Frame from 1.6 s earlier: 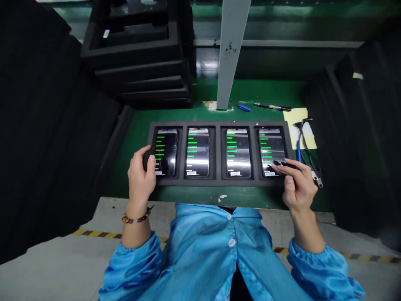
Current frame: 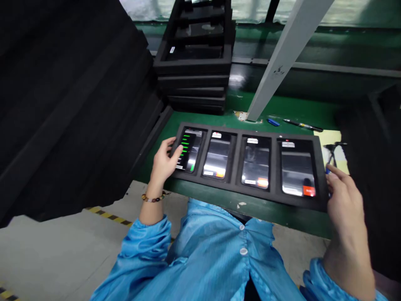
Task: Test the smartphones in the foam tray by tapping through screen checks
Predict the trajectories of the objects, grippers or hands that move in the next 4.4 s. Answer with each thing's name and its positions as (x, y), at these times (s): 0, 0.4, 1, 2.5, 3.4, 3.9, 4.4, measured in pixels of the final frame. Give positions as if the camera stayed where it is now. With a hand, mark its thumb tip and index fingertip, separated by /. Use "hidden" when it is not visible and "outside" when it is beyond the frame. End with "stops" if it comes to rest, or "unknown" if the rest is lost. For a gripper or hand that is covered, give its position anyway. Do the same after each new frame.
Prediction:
left hand: (180, 148)/(174, 139) (194, 147)/(179, 129) (196, 144)/(187, 130) (196, 145)/(187, 128) (195, 146)/(181, 131) (178, 151)/(172, 140) (180, 148)/(178, 140)

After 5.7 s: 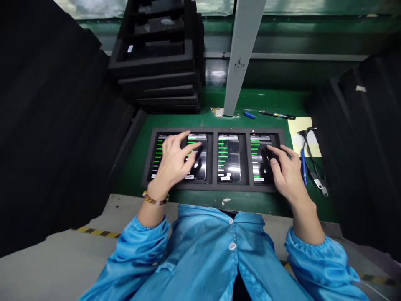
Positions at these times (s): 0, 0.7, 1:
left hand: (194, 153)/(202, 146) (192, 150)/(200, 140) (156, 158)/(163, 148)
right hand: (273, 160)/(268, 147) (270, 180)/(260, 171) (247, 186)/(235, 178)

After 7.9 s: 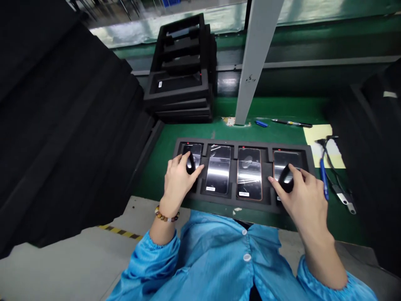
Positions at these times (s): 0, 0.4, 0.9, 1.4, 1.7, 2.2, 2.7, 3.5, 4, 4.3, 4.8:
dark-edged smartphone: (190, 164) (189, 168) (187, 171) stops
orange-edged smartphone: (289, 175) (293, 182) (294, 185) stops
long blue pen-like tool: (324, 178) (324, 178) (324, 178) (324, 178) (324, 178) (345, 162) (381, 239) (355, 233) (357, 234) (362, 237) (287, 230)
left hand: (199, 165)/(189, 152) (196, 168)/(189, 154) (229, 168)/(229, 154) (230, 171)/(230, 159) (229, 174)/(227, 162) (252, 203)/(254, 192) (289, 224)/(281, 195) (291, 215)/(296, 210) (291, 214)/(296, 210) (295, 215)/(297, 209) (244, 206)/(247, 200)
right hand: (274, 179)/(291, 166) (283, 181)/(298, 168) (239, 175)/(249, 160) (240, 171)/(253, 155) (250, 171)/(258, 166) (341, 174)/(334, 159) (330, 205)/(332, 211) (307, 206)/(327, 229) (311, 206)/(329, 229) (310, 206)/(330, 230) (259, 206)/(273, 223)

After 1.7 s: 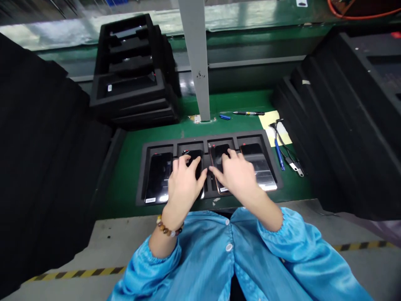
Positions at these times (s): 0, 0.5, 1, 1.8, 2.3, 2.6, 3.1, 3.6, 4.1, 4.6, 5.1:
black foam tray with four slots: (209, 167) (209, 167) (209, 167) (209, 167) (209, 167) (209, 167) (209, 167) (209, 167) (209, 167) (209, 167) (219, 164)
dark-edged smartphone: (159, 178) (159, 178) (159, 178) (159, 178) (159, 178) (159, 178) (159, 178) (159, 178) (159, 178) (159, 178) (174, 184)
dark-edged smartphone: (192, 173) (192, 173) (192, 173) (192, 173) (192, 173) (192, 173) (192, 173) (192, 173) (192, 173) (192, 173) (209, 175)
orange-edged smartphone: (222, 167) (222, 168) (222, 168) (222, 168) (222, 168) (222, 168) (222, 168) (222, 168) (222, 168) (222, 168) (232, 164)
orange-edged smartphone: (258, 166) (258, 166) (258, 166) (258, 166) (258, 166) (258, 166) (258, 166) (258, 166) (258, 166) (258, 166) (256, 157)
long blue pen-like tool: (279, 156) (288, 138) (313, 189) (301, 190) (303, 191) (305, 192) (255, 204) (252, 201) (253, 200) (253, 199) (242, 205)
left hand: (202, 170)/(199, 158) (225, 190)/(226, 180) (257, 199)/(249, 176) (259, 191)/(263, 186) (259, 191)/(262, 186) (261, 190)/(263, 185) (220, 195)/(222, 189) (219, 194)/(222, 191) (219, 193)/(222, 190) (209, 189)/(209, 179) (162, 177)/(156, 170)
right hand: (220, 162)/(227, 156) (288, 148)/(283, 138) (283, 174)/(286, 179) (270, 180)/(286, 194) (272, 179)/(287, 194) (271, 180)/(288, 194) (233, 191)/(245, 202) (233, 186)/(245, 198) (234, 186)/(245, 198) (235, 185)/(245, 198) (225, 187)/(237, 197)

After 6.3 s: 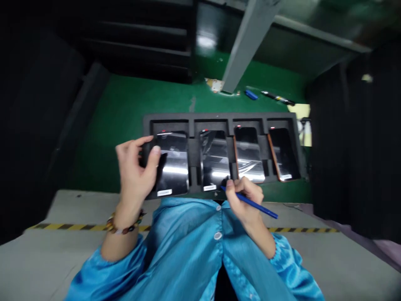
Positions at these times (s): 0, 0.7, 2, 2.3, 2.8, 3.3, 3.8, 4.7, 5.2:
black foam tray with four slots: (227, 153) (227, 145) (221, 149) (221, 149) (220, 148) (201, 150) stops
dark-edged smartphone: (172, 163) (176, 158) (185, 158) (186, 158) (169, 156) (130, 151) (130, 151) (130, 151) (137, 156)
dark-edged smartphone: (215, 160) (221, 153) (209, 158) (209, 158) (209, 155) (178, 156) stops
orange-edged smartphone: (249, 156) (258, 146) (235, 153) (235, 153) (243, 151) (217, 155) stops
orange-edged smartphone: (284, 154) (302, 144) (259, 155) (259, 155) (279, 151) (255, 161) (255, 161) (255, 161) (256, 154)
long blue pen-like tool: (250, 202) (229, 208) (206, 204) (207, 202) (318, 158) (286, 131) stops
black marker pen: (278, 99) (278, 99) (278, 99) (278, 99) (278, 99) (278, 99) (311, 59) (258, 99) (260, 97)
left hand: (155, 152)/(148, 141) (167, 148)/(160, 135) (165, 151)/(161, 141) (165, 150)/(161, 140) (143, 140)/(143, 126) (108, 127)/(104, 119) (107, 129)/(103, 121) (99, 130)/(104, 124) (151, 149)/(143, 130)
right hand: (226, 182)/(237, 198) (206, 198)/(215, 197) (189, 184)/(203, 200) (189, 184)/(204, 197) (300, 146)/(312, 143) (287, 106)/(281, 97) (305, 74)/(306, 68) (270, 108)/(268, 98) (246, 164)/(264, 146)

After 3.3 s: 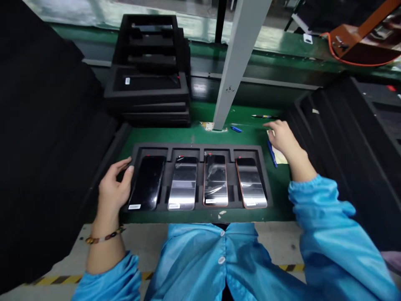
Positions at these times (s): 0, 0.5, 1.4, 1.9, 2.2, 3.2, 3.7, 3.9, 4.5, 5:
orange-edged smartphone: (216, 180) (216, 180) (216, 180) (216, 180) (216, 180) (219, 177) (224, 184) stops
black marker pen: (264, 116) (275, 103) (244, 133) stops
left hand: (135, 166)/(131, 160) (133, 168)/(130, 161) (129, 169)/(130, 164) (165, 180)/(159, 165) (165, 180)/(159, 165) (200, 177)/(195, 164) (171, 190)/(170, 178) (149, 201)/(153, 195) (138, 181)/(140, 169) (169, 193)/(173, 187)
right hand: (270, 133)/(263, 127) (275, 111)/(276, 107) (253, 139)/(251, 131) (243, 185)/(257, 168) (244, 180)/(254, 166) (209, 181)/(223, 166) (258, 197)/(257, 180) (272, 205)/(266, 192) (273, 174)/(264, 162) (269, 174)/(257, 164)

